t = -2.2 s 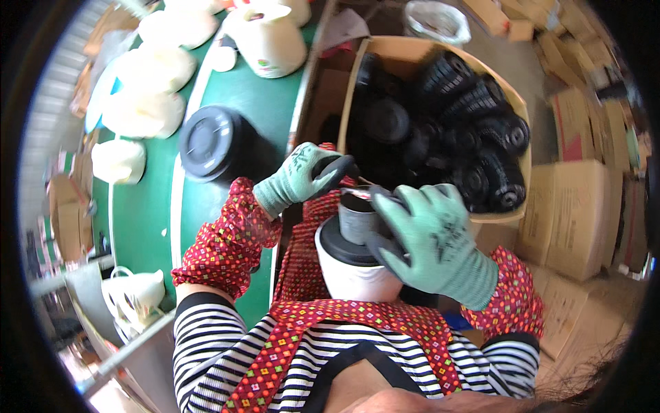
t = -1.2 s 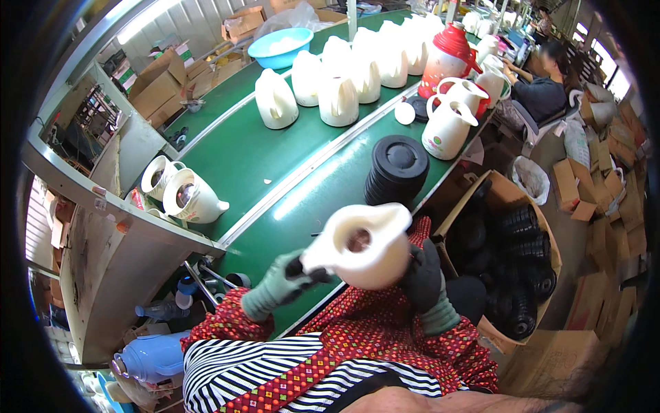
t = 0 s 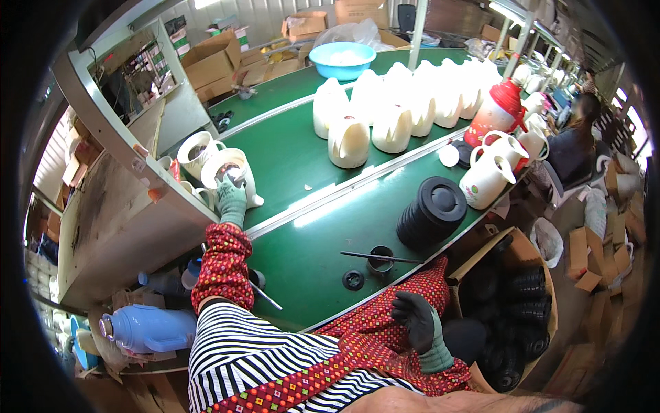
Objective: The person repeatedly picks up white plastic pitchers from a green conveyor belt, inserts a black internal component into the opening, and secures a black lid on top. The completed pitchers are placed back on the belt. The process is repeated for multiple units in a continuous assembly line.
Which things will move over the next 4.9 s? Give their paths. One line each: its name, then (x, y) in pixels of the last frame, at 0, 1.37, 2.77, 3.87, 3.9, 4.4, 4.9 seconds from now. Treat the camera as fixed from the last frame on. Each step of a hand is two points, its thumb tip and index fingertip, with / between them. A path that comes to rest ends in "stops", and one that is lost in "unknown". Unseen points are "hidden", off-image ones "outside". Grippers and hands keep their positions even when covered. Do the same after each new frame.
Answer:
white plastic pitcher: (230, 178) (366, 272) (448, 318) (452, 328) (450, 328) (447, 335) (438, 325)
round black plastic lid: (442, 198) (444, 199) (464, 320) (458, 341) (457, 337) (469, 347) hidden
left hand: (243, 182)/(226, 171) (351, 267)/(367, 262) (412, 277)/(416, 236) (436, 290)/(449, 262) (434, 286)/(440, 262) (430, 309)/(438, 299) (424, 285)/(437, 269)
right hand: (414, 301)/(401, 294) (430, 235)/(447, 208) (479, 306)/(469, 288) (471, 329)/(471, 302) (473, 331)/(470, 303) (449, 371)/(485, 336) (459, 331)/(481, 311)

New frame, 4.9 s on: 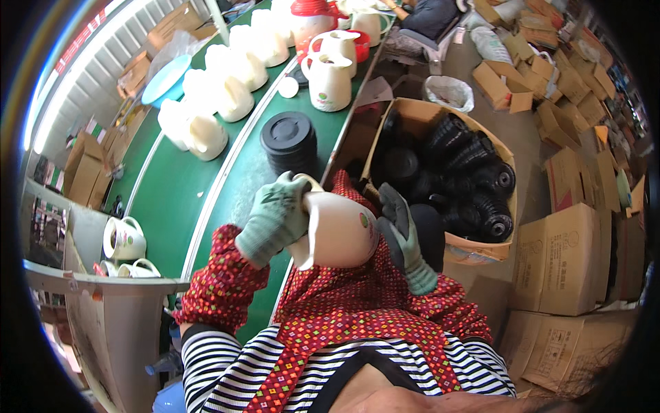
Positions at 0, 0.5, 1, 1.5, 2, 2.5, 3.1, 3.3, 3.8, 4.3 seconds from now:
white plastic pitcher: (335, 230) (344, 228) (350, 231) (358, 224) (372, 257) (385, 181) (395, 189) (398, 191) (405, 196) (392, 187)
metal socket wrench with rod handle: (277, 212) (277, 212) (277, 212) (277, 212) (281, 215) (358, 162) (393, 179) (391, 173) (388, 193) (382, 175)
round black plastic lid: hidden hidden hidden hidden (372, 221) (381, 192) (381, 208) (382, 213) (382, 224) (385, 200)
left hand: (308, 207)/(309, 186) (335, 279)/(349, 226) (345, 279)/(354, 240) (350, 269)/(336, 227) (270, 229)/(270, 201) (332, 192)/(341, 172) (458, 217)/(457, 204) (474, 201)/(469, 184) (368, 188)/(373, 169) (360, 178)/(358, 168)
right hand: (380, 220)/(386, 189) (370, 273)/(355, 231) (374, 273)/(357, 244) (406, 213)/(393, 209) (365, 224)/(379, 215) (385, 169)/(374, 143) (365, 190)/(359, 192) (367, 190)/(359, 189) (400, 203)/(395, 181) (406, 197)/(409, 158)

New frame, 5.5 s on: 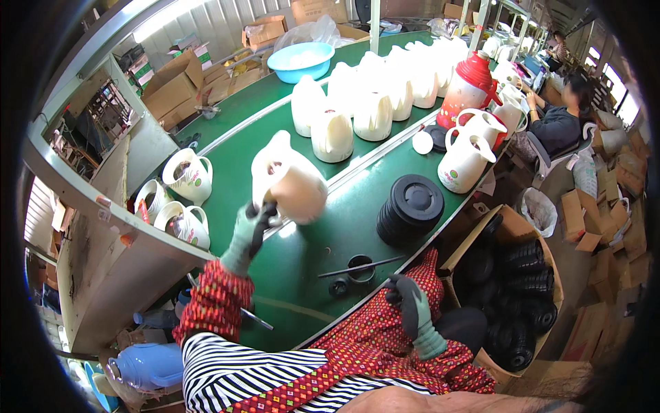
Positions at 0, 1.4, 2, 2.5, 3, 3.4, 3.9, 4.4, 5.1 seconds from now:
white plastic pitcher: (289, 181) (282, 127) stops
white plastic pitcher: (189, 176) (281, 198) (394, 305) (343, 283) (355, 287) (399, 307) (428, 316) (445, 322) (436, 310)
round black plastic lid: (417, 197) (417, 197) (417, 197) (412, 193) (416, 251) (446, 310) (476, 327) (480, 332) (465, 328)
left hand: (272, 204)/(273, 202) (274, 225)/(271, 214) (335, 284)/(346, 271) (315, 269)/(342, 266) (344, 280)/(356, 271) (380, 296)/(387, 288) (380, 295)/(385, 281) (394, 280)/(403, 268) (396, 268)/(406, 256)
right hand: (403, 282)/(392, 277) (349, 246)/(375, 203) (446, 309)/(432, 285) (392, 213)/(413, 175) (402, 277)/(422, 221) (430, 333)/(456, 278) (456, 345)/(492, 298) (476, 330)/(494, 291) (461, 312)/(465, 286)

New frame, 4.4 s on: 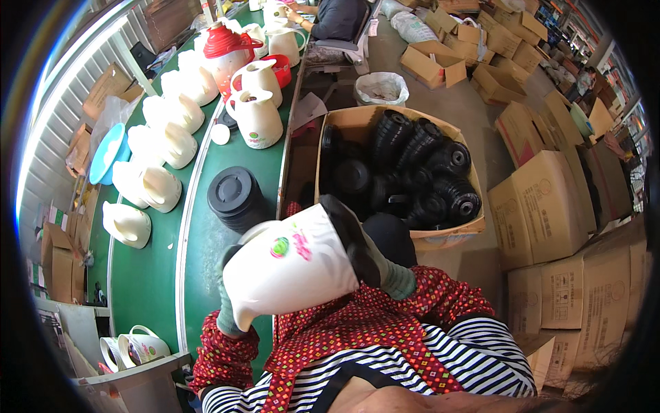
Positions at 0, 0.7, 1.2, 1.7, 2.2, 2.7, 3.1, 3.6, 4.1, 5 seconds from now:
white plastic pitcher: (291, 263) (289, 256) (283, 298) (293, 265) (302, 262) (311, 263) (311, 261) (325, 253) (347, 284) (346, 268)
metal socket wrench with rod handle: (243, 270) (243, 270) (243, 270) (243, 270) (243, 270) (243, 270) (243, 270) (243, 270) (247, 272) (336, 206)
round black plastic lid: (346, 240) (350, 241) (315, 276) (356, 253) hidden hidden hidden hidden (347, 239) (351, 243)
left hand: (246, 262)/(248, 246) (240, 252)/(243, 236) (293, 277)/(290, 261) (262, 262)/(258, 249) (275, 278)/(264, 229) (308, 300)/(310, 268) (314, 290)/(296, 249) (332, 295)/(278, 248) (249, 293)/(229, 262) (321, 194)/(327, 163)
right hand: (339, 242)/(329, 197) (332, 234)/(318, 211) (345, 331)/(291, 288) (344, 241)/(336, 218) (337, 292)/(309, 253) (316, 287)/(307, 262) (339, 292)/(319, 235) (366, 219)/(341, 220) (334, 252)/(347, 232) (324, 203)/(326, 202)

